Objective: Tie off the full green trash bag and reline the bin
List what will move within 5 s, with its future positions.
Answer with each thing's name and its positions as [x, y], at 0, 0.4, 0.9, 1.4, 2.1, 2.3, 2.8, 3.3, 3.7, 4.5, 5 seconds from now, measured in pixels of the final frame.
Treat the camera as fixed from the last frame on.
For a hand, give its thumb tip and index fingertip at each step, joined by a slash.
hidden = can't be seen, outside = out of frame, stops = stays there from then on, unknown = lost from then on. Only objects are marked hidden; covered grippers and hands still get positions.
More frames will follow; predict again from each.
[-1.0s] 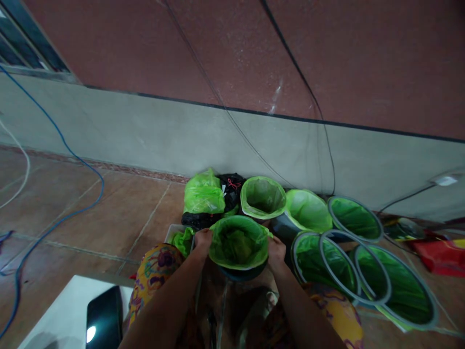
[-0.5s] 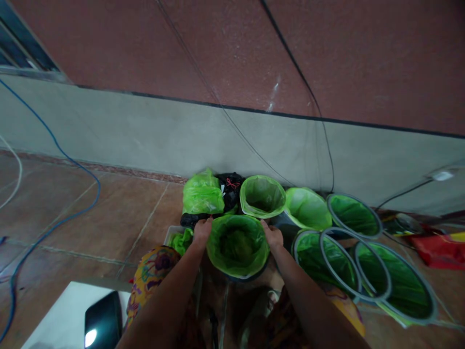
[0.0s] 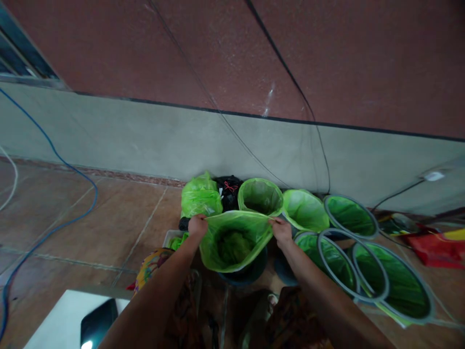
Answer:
green trash bag with white drawstring: [235, 242] [239, 250] [243, 249] [243, 247] [244, 248] [237, 248] [243, 245] [239, 243] [241, 243] [241, 249] [244, 246]
left hand: [204, 224]/[207, 222] [207, 226]/[206, 215] [213, 219]/[213, 221] [212, 217]/[212, 218] [234, 218]/[235, 218] [231, 215]/[232, 217] [230, 215]/[230, 216] [239, 218]/[241, 220] [247, 216]/[250, 213] [242, 230]/[254, 223] [243, 230]/[247, 233]

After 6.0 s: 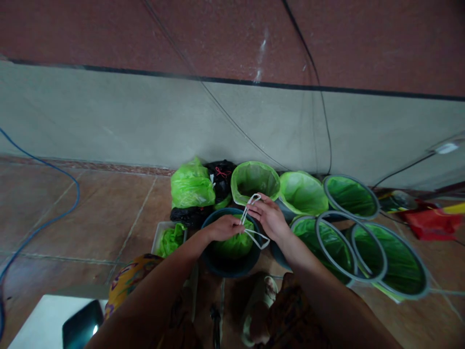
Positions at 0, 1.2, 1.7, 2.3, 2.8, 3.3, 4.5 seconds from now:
left hand: [245, 229]/[240, 238] [241, 225]/[240, 228] [225, 218]/[228, 221] [241, 215]/[238, 220] [243, 219]/[242, 225] [242, 219]/[239, 222] [237, 222]/[239, 223]
right hand: [253, 204]/[255, 196] [239, 228]/[236, 225] [250, 220]/[248, 225] [241, 214]/[246, 226] [243, 214]/[239, 212] [242, 221]/[241, 225] [239, 222]/[238, 227]

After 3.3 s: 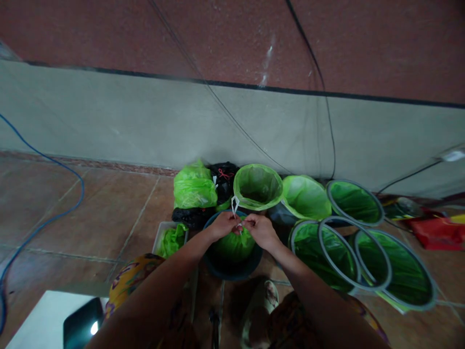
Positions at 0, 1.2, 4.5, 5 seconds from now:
green trash bag with white drawstring: [235, 244] [238, 248] [149, 192] [146, 192]
left hand: [244, 222]/[241, 225] [239, 224]/[242, 225] [174, 204]/[170, 203] [162, 204]/[157, 196]
right hand: [244, 223]/[243, 228] [241, 224]/[240, 229] [164, 188]/[162, 189] [161, 195]/[154, 189]

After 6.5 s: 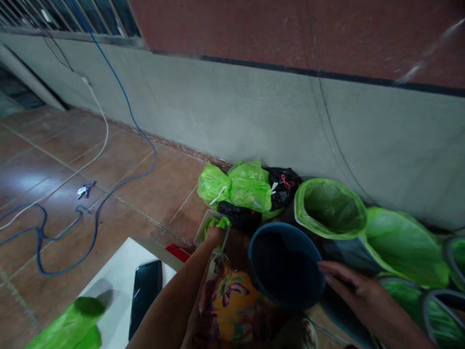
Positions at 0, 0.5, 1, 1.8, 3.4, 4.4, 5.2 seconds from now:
empty green bin liner: [218, 229] [220, 231] [270, 216] [293, 275] [309, 327] outside outside
right hand: [327, 278]/[317, 268] [315, 273]/[306, 264] [319, 248]/[314, 216] outside/[451, 315] outside unknown

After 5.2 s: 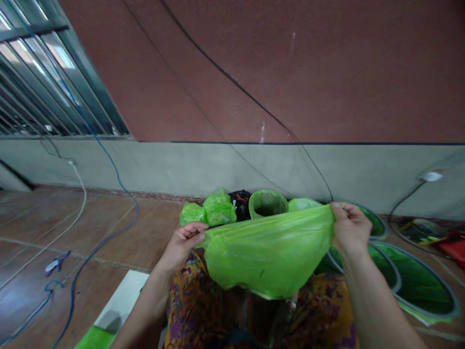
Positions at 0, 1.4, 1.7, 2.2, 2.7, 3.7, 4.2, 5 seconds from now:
empty green bin liner: [267, 252] [263, 251] [267, 247] [256, 254] [263, 264] [257, 280] [269, 258] [271, 251]
left hand: [207, 236]/[208, 230] [204, 238]/[203, 235] [209, 231]/[207, 227] [227, 225]/[226, 224] [250, 231]/[254, 237] unknown
right hand: [332, 203]/[333, 207] [324, 200]/[326, 206] [329, 207]/[341, 203] [261, 228]/[256, 230] [266, 230]/[257, 226] [260, 239]/[263, 224] [320, 216]/[317, 214] [342, 233]/[345, 229]

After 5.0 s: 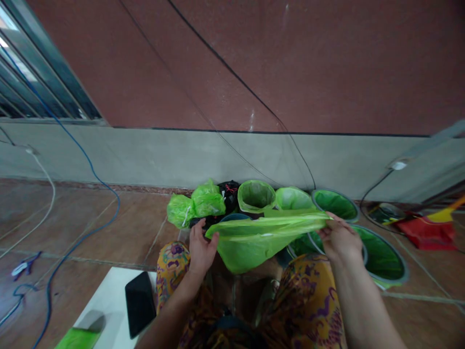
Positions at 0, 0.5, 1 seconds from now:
empty green bin liner: [258, 239] [262, 244] [250, 206]
left hand: [216, 233]/[206, 222] [213, 221]/[217, 221] [200, 233]/[205, 230]
right hand: [324, 219]/[326, 215] [317, 210]/[320, 208] [291, 236]/[288, 241]

